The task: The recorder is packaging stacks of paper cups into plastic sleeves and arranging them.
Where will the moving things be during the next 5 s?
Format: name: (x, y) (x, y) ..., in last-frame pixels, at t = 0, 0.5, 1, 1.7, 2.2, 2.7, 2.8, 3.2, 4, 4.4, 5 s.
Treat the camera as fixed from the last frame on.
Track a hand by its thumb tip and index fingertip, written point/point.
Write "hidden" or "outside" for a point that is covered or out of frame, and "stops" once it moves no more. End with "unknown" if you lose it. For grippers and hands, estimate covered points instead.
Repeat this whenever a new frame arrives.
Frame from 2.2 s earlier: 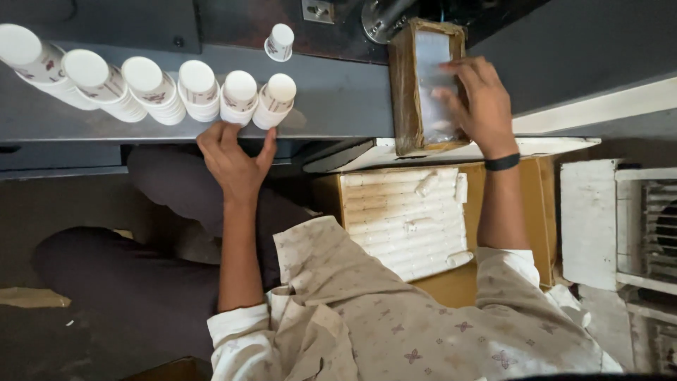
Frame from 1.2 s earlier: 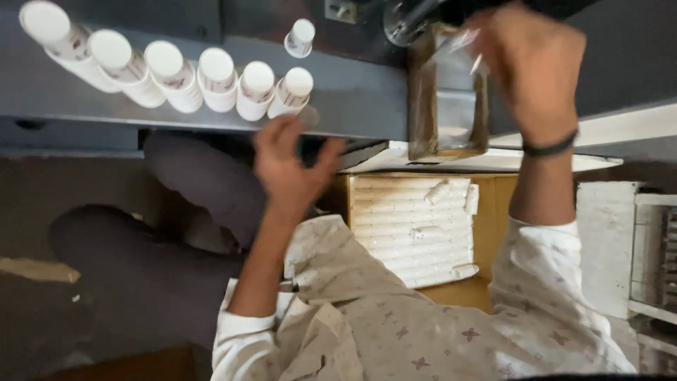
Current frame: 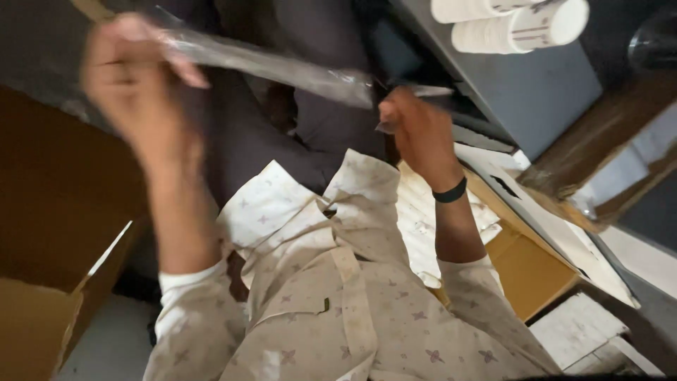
stack of white paper cups: (518, 28) (518, 28) (518, 28) (464, 130) (391, 149) (449, 199) hidden hidden hidden hidden hidden
stack of white paper cups: (476, 7) (476, 7) (476, 7) (476, 7) (476, 7) (476, 7) (476, 7) (476, 7) (476, 7) outside (458, 104)
clear plastic sleeve: (280, 69) (356, 50) (440, 39) (464, 127) (392, 150) (449, 199) hidden hidden hidden hidden hidden
clear plastic sleeve: hidden hidden hidden hidden (427, 79) (443, 112) (411, 113) (338, 69) (342, 86) (450, 36) (464, 106)
left hand: (180, 37)/(194, 49) (345, 97)/(336, 90) (473, 108)/(476, 97) (415, 116)/(419, 97) (402, 120)/(409, 82) (419, 158)/(424, 150) (400, 121)/(409, 121) (278, 42)/(286, 54) (390, 126)/(378, 122) (474, 58)/(514, 34) (415, 106)/(400, 88)
right hand: (377, 111)/(386, 120) (375, 139)/(365, 138) (510, 87)/(519, 76) (370, 171)/(382, 161) (404, 110)/(409, 96) (404, 135)/(428, 75) (388, 131)/(407, 68) (419, 83)/(431, 80) (377, 133)/(386, 125) outside (357, 157)/(371, 147)

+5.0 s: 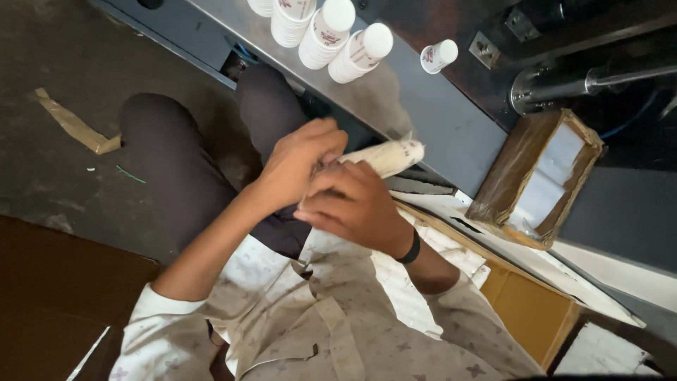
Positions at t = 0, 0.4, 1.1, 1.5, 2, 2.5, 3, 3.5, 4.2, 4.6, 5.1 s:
stack of white paper cups: (379, 161) (316, 187) (478, 281) hidden hidden hidden hidden hidden hidden hidden hidden
stack of white paper cups: (360, 54) (360, 54) (360, 54) (360, 54) (360, 54) (360, 54) (360, 54) (360, 54) (359, 82) (325, 127) (282, 184)
clear plastic sleeve: (376, 161) (314, 187) (478, 281) hidden hidden hidden hidden hidden hidden hidden hidden
clear plastic sleeve: hidden hidden (541, 196) (397, 189) (354, 176) (275, 177) (274, 133) (308, 158) (369, 60) (304, 153) (282, 184)
left hand: (347, 167)/(333, 156) (334, 169)/(340, 146) (378, 224)/(385, 216) (423, 183)/(422, 139) (343, 172)/(346, 169) (244, 160)/(248, 171) (292, 195)/(281, 195) (311, 176)/(305, 175) (317, 132)/(324, 110) (315, 160)/(313, 141) (270, 170)/(275, 165)
right hand: (306, 214)/(314, 203) (333, 172)/(340, 149) (558, 186)/(562, 189) (428, 182)/(432, 171) (357, 163)/(365, 146) (302, 186)/(310, 176) (303, 215)/(311, 200) (314, 190)/(321, 181) (356, 126)/(357, 112) (295, 182)/(304, 175) (335, 174)/(345, 134)

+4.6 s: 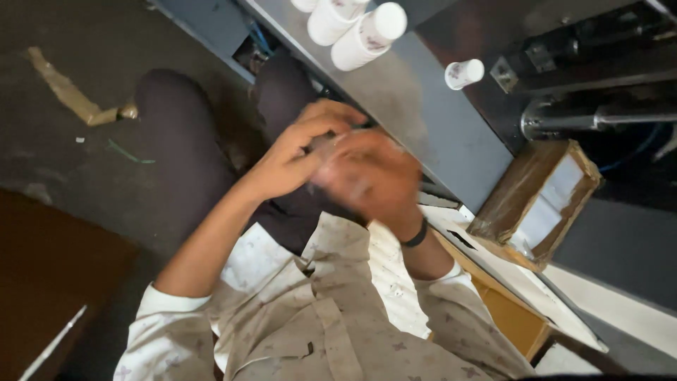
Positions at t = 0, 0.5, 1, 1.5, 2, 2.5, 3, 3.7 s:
stack of white paper cups: (354, 123) (306, 174) hidden hidden hidden hidden hidden hidden
stack of white paper cups: (368, 37) (368, 37) (368, 37) (368, 37) (371, 39) (374, 41) (377, 43) (378, 161)
clear plastic sleeve: (336, 146) (306, 174) hidden hidden hidden hidden hidden hidden
clear plastic sleeve: hidden (380, 168) (335, 179) (331, 145) (313, 155) (320, 169) (325, 71) (376, 164)
left hand: (345, 155)/(344, 136) (296, 159)/(301, 154) (331, 184)/(330, 168) (326, 183)/(309, 184) (329, 176)/(305, 181) (315, 166)/(314, 167) (352, 109)/(359, 96) (338, 150)/(332, 140)
right hand: (325, 174)/(336, 168) (361, 171)/(376, 133) (321, 190)/(326, 143) (305, 204)/(329, 177) (308, 201)/(324, 170) (331, 180)/(333, 178) (397, 71)/(410, 54) (285, 198)/(303, 193)

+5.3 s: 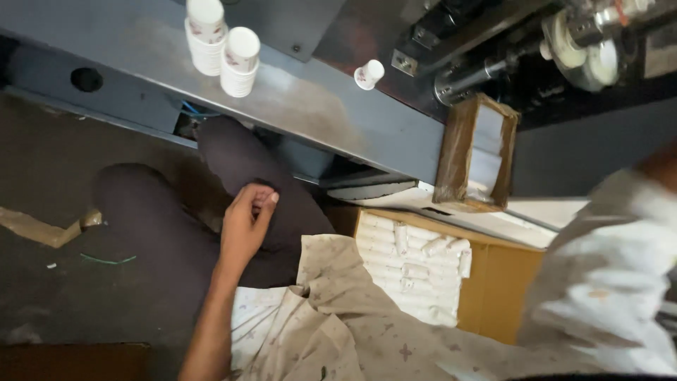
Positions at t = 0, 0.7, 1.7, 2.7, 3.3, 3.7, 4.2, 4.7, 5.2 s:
stack of white paper cups: hidden (345, 115) (310, 94) (269, 86) stops
short stack of white paper cups: hidden (300, 134) (261, 147) (260, 144) (304, 146) (342, 73) stops
clear plastic sleeve: hidden hidden hidden hidden hidden hidden (485, 170) (455, 153) (303, 185)
left hand: (274, 194)/(270, 193) (250, 153)/(269, 130) (243, 162)/(247, 140) (253, 163)/(236, 142) (258, 170)/(250, 128) (319, 203)/(313, 187) (322, 195)/(317, 189) (350, 215)/(338, 188) (268, 212)/(266, 204)

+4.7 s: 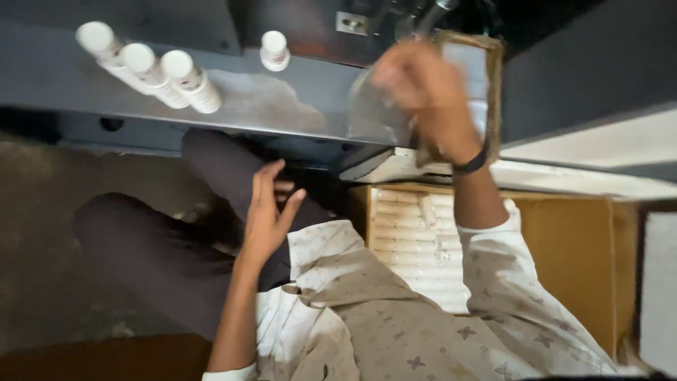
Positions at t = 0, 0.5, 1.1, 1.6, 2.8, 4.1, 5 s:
stack of white paper cups: (191, 81) (191, 81) (191, 81) (191, 81) (235, 164) hidden hidden
clear plastic sleeve: (372, 106) (241, 174) (125, 196) (186, 205) (233, 164) hidden hidden
clear plastic sleeve: hidden hidden hidden hidden hidden (459, 117) (295, 108)
left hand: (303, 195)/(286, 170) (216, 206)/(216, 199) (177, 228)/(173, 224) (194, 221)/(188, 220) (213, 185)/(198, 172) (253, 190)/(254, 182) (251, 183)/(222, 144)
right hand: (387, 76)/(389, 71) (251, 140)/(250, 133) (155, 244)/(166, 220) (201, 223)/(217, 223) (187, 232)/(193, 221) (462, 98)/(466, 93) (305, 127)/(301, 116)

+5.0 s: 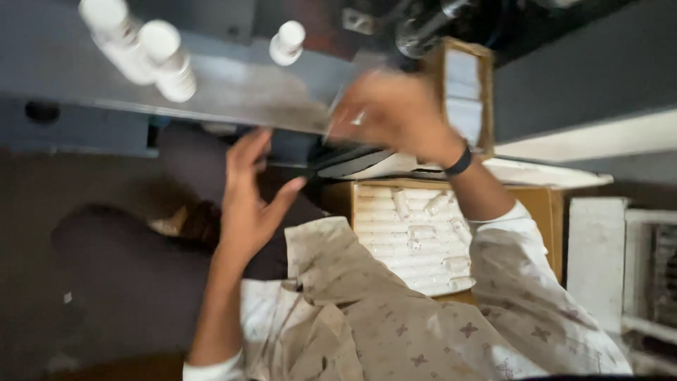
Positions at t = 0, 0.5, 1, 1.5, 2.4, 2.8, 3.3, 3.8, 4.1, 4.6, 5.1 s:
stack of white paper cups: (168, 60) (168, 60) (168, 60) (168, 60) (168, 60) (174, 53) (271, 163) (231, 211) hidden hidden hidden
stack of white paper cups: (118, 38) (118, 38) (118, 38) (118, 38) (118, 38) (118, 38) (118, 38) (118, 38) (118, 38) (183, 29) (193, 45)
clear plastic sleeve: (349, 101) (248, 169) (212, 203) (207, 162) (181, 202) (159, 53) (265, 164) (216, 219) hidden hidden hidden
left hand: (295, 179)/(266, 137) (229, 182)/(235, 179) (129, 229)/(132, 250) (234, 194)/(221, 204) (237, 194)/(232, 207) (173, 106)/(165, 90) (217, 175)/(209, 170) (215, 190)/(210, 168) (272, 191)/(267, 183) (211, 52)/(133, 3) (197, 147)/(140, 128)
right hand: (357, 120)/(357, 108) (256, 141)/(248, 127) (305, 105)/(303, 103) (244, 207)/(245, 199) (241, 205)/(248, 196) (199, 47)/(195, 31) (207, 238)/(215, 223) (220, 205)/(214, 173) (377, 193)/(362, 173) unknown

